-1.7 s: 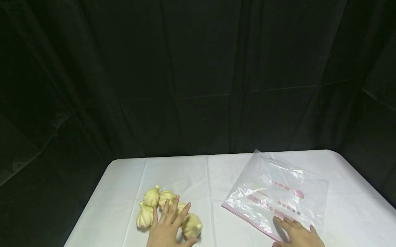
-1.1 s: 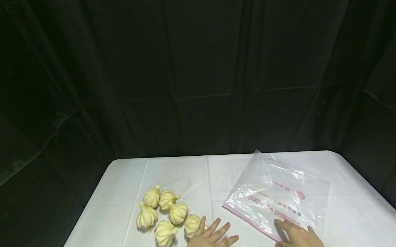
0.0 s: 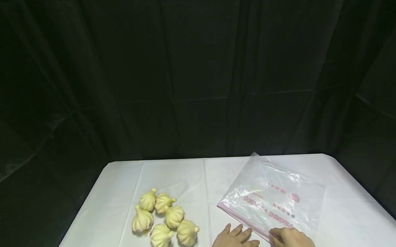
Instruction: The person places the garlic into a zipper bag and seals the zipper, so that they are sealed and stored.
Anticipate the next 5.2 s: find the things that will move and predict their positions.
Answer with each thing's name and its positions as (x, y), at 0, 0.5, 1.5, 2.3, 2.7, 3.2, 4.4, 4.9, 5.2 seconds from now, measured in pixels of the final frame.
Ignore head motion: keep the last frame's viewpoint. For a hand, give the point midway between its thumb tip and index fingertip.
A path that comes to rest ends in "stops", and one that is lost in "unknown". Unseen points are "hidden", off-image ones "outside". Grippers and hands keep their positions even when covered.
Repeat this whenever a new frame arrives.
clear zipper bag with pink print: (273, 201) (274, 200) (272, 199) (276, 197) (279, 194) (280, 195) (278, 201) (281, 205) (281, 203)
left hand: (263, 245) (267, 237) (267, 240) (266, 240) unknown
right hand: (272, 233) (276, 227) (287, 220) (291, 211) (296, 208) (295, 206) (289, 208) (292, 208) (292, 207)

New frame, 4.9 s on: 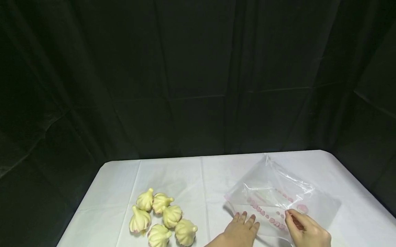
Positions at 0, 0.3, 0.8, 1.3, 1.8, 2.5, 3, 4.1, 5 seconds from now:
pale garlic bulb: (186, 232) (186, 232) (186, 232) (186, 232) (186, 232) (187, 234) (195, 228) (260, 220) (264, 218)
left hand: (266, 232) (266, 234) (257, 228) (208, 215) (200, 220) (197, 225) (206, 220) (268, 215) (272, 213)

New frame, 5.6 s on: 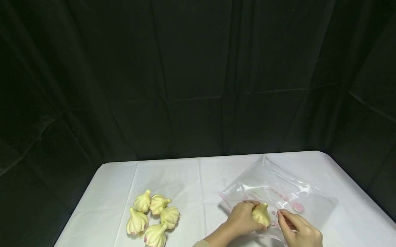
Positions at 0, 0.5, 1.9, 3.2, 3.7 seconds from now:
pale garlic bulb: (260, 215) (260, 211) (259, 199) stops
left hand: (268, 210) (267, 207) (265, 195) (260, 201) (229, 213)

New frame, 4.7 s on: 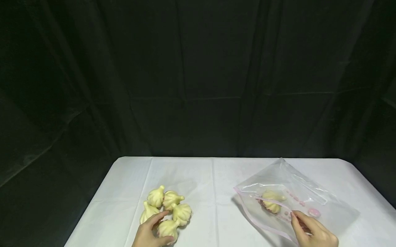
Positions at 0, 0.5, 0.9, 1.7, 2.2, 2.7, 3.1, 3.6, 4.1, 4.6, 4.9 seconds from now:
pale garlic bulb: (168, 231) (168, 231) (172, 233) (223, 217) (257, 218) (266, 218) (272, 218) (276, 220) (277, 220) (278, 220) (280, 220)
left hand: (181, 219) (182, 228) (186, 227) (235, 212) (266, 215) (275, 216) (281, 216) (285, 218) (286, 217) (288, 218) (290, 218)

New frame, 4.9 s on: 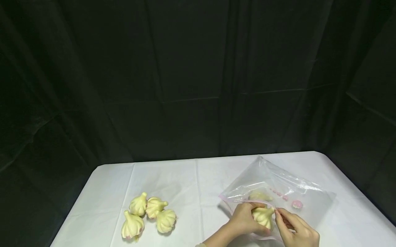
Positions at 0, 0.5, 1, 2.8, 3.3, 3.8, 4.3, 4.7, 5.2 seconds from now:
pale garlic bulb: (263, 217) (263, 215) (264, 212) hidden (264, 202) (264, 201) (263, 203) stops

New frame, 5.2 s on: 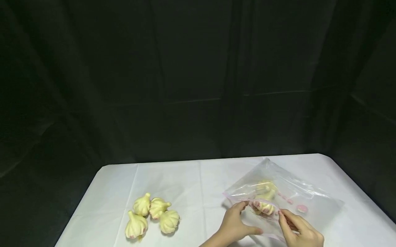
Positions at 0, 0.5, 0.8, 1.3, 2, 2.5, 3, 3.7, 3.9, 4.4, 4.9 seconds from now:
left hand: (260, 211) (241, 209) (226, 207) (204, 209) (172, 214) (170, 213) (173, 212) (178, 210) (178, 210) stops

